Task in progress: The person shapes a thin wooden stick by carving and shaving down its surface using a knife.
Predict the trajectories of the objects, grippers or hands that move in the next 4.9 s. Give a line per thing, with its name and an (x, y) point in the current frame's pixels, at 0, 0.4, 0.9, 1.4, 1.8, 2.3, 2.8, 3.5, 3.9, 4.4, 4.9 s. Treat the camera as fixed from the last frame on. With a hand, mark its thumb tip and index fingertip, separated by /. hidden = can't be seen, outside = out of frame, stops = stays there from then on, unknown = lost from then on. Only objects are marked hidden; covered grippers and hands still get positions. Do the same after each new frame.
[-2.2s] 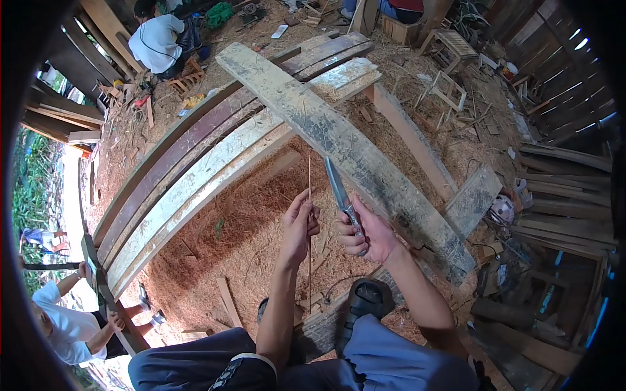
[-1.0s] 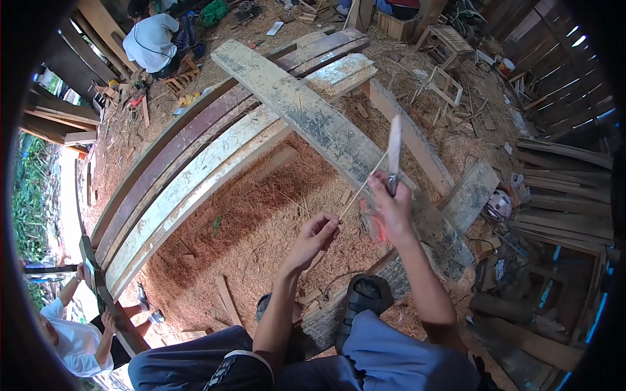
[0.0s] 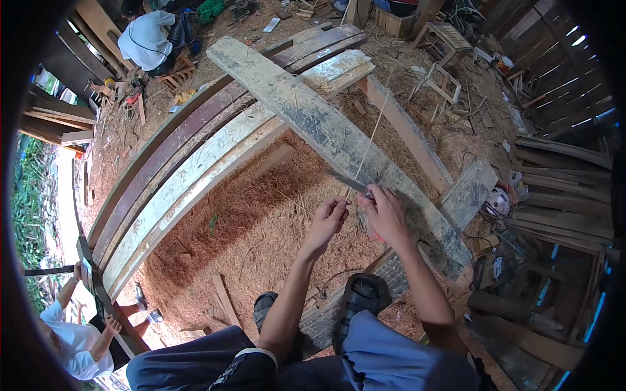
thin wooden stick: (371, 140) (371, 139) (369, 142) (369, 148) (369, 149) (369, 149) (369, 155) (360, 171) (361, 168) (354, 185) (354, 183)
left hand: (345, 202)/(350, 204) (352, 192)/(357, 196) (354, 193)/(356, 196) (352, 197)/(353, 199) (351, 203)/(350, 205) (349, 204)/(349, 208) (347, 205)/(345, 209) (343, 204)/(348, 208) (349, 195)/(353, 199) (342, 215)/(343, 220) (348, 194)/(353, 196)

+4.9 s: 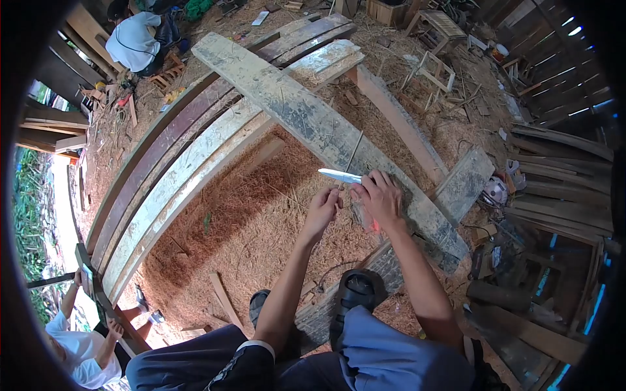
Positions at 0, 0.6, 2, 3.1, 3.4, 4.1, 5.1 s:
thin wooden stick: (343, 178) (344, 178) (338, 193) (342, 184) (334, 198) (347, 169) (336, 194)
left hand: (337, 190)/(343, 191) (340, 192)/(342, 191) (335, 201)/(341, 203) (341, 185)/(345, 187) (331, 210)/(336, 206) (342, 186)/(349, 182) (333, 206)/(341, 202)

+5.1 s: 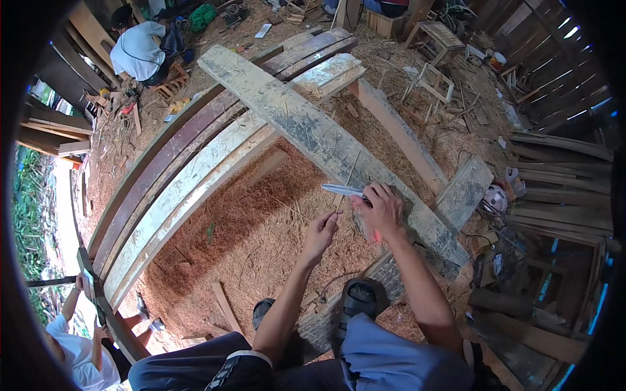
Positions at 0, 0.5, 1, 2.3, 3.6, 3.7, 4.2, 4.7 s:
thin wooden stick: (339, 204) (341, 203) (334, 214) (317, 236) (341, 209) (337, 215) (337, 218) (342, 202)
left hand: (336, 216)/(344, 212) (338, 212)/(346, 210) (333, 216)/(341, 214) (330, 204)/(333, 195) (341, 205)/(344, 208) (337, 212)/(340, 215) (336, 212)/(340, 213) (342, 193)/(345, 196)

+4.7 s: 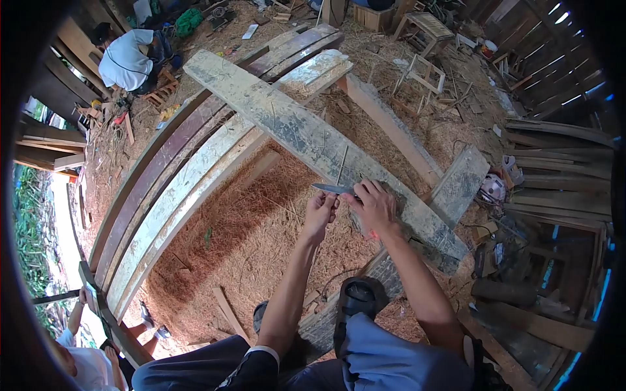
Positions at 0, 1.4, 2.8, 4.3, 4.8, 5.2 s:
thin wooden stick: (334, 201) (336, 196) (335, 200) (279, 177) (329, 202) (276, 121)
left hand: (334, 193)/(337, 196) (336, 193)/(339, 197) (335, 199)/(338, 202) (306, 199)/(311, 187) (324, 202)/(329, 199) (307, 196)/(312, 198)
right hand: (346, 196)/(359, 192) (346, 195)/(361, 193) (344, 199)/(356, 195) (350, 214)/(351, 215) (334, 209)/(333, 219) (343, 204)/(345, 208)

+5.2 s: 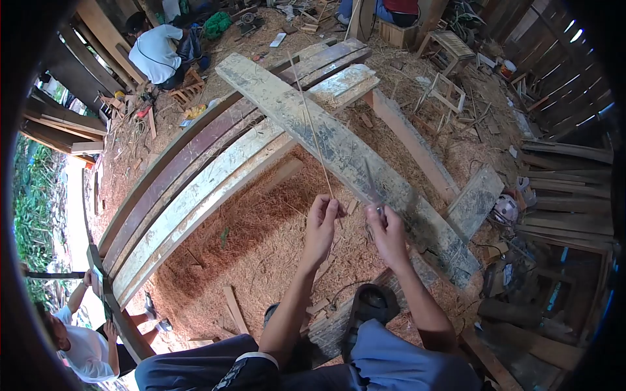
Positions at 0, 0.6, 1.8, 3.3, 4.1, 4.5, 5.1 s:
thin wooden stick: (312, 127) (378, 153) (374, 175) (370, 186) (361, 204) (376, 183) (377, 182)
left hand: (336, 200)/(340, 202) (364, 204)/(367, 204) (351, 225)/(355, 229) (363, 206)/(366, 209) (347, 230)/(352, 230) (368, 200)/(369, 202) (360, 213)/(363, 216)
right hand: (369, 210)/(369, 215) (377, 203)/(384, 199) (370, 207)/(379, 204) (374, 201)/(382, 198) (382, 192)/(392, 193) stops

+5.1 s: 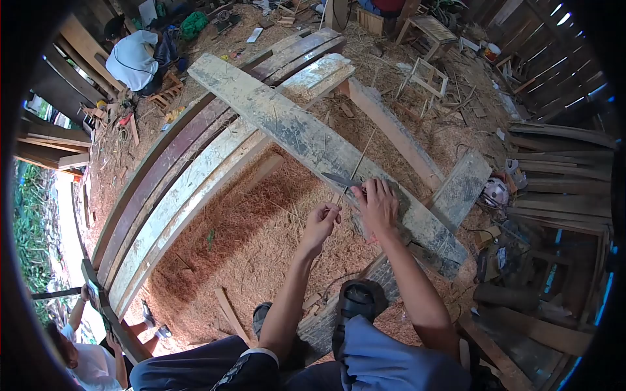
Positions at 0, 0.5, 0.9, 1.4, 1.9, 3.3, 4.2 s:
knife with steel blade and dark handle: (357, 187) (355, 192) (356, 193) (353, 193) (352, 195) (342, 192) (348, 194)
thin wooden stick: (353, 175) (356, 153) (354, 156) (357, 141) (353, 141) (354, 145) (351, 148)
left hand: (337, 208)/(341, 211) (341, 195)/(343, 198) (335, 207)/(339, 210) (341, 197)/(343, 200) stops
right hand: (353, 188)/(367, 189) (348, 195)/(366, 192) (347, 196)/(364, 194) (344, 197)/(364, 193) (342, 199)/(362, 194) (349, 200)/(350, 191) (348, 202)/(351, 196)

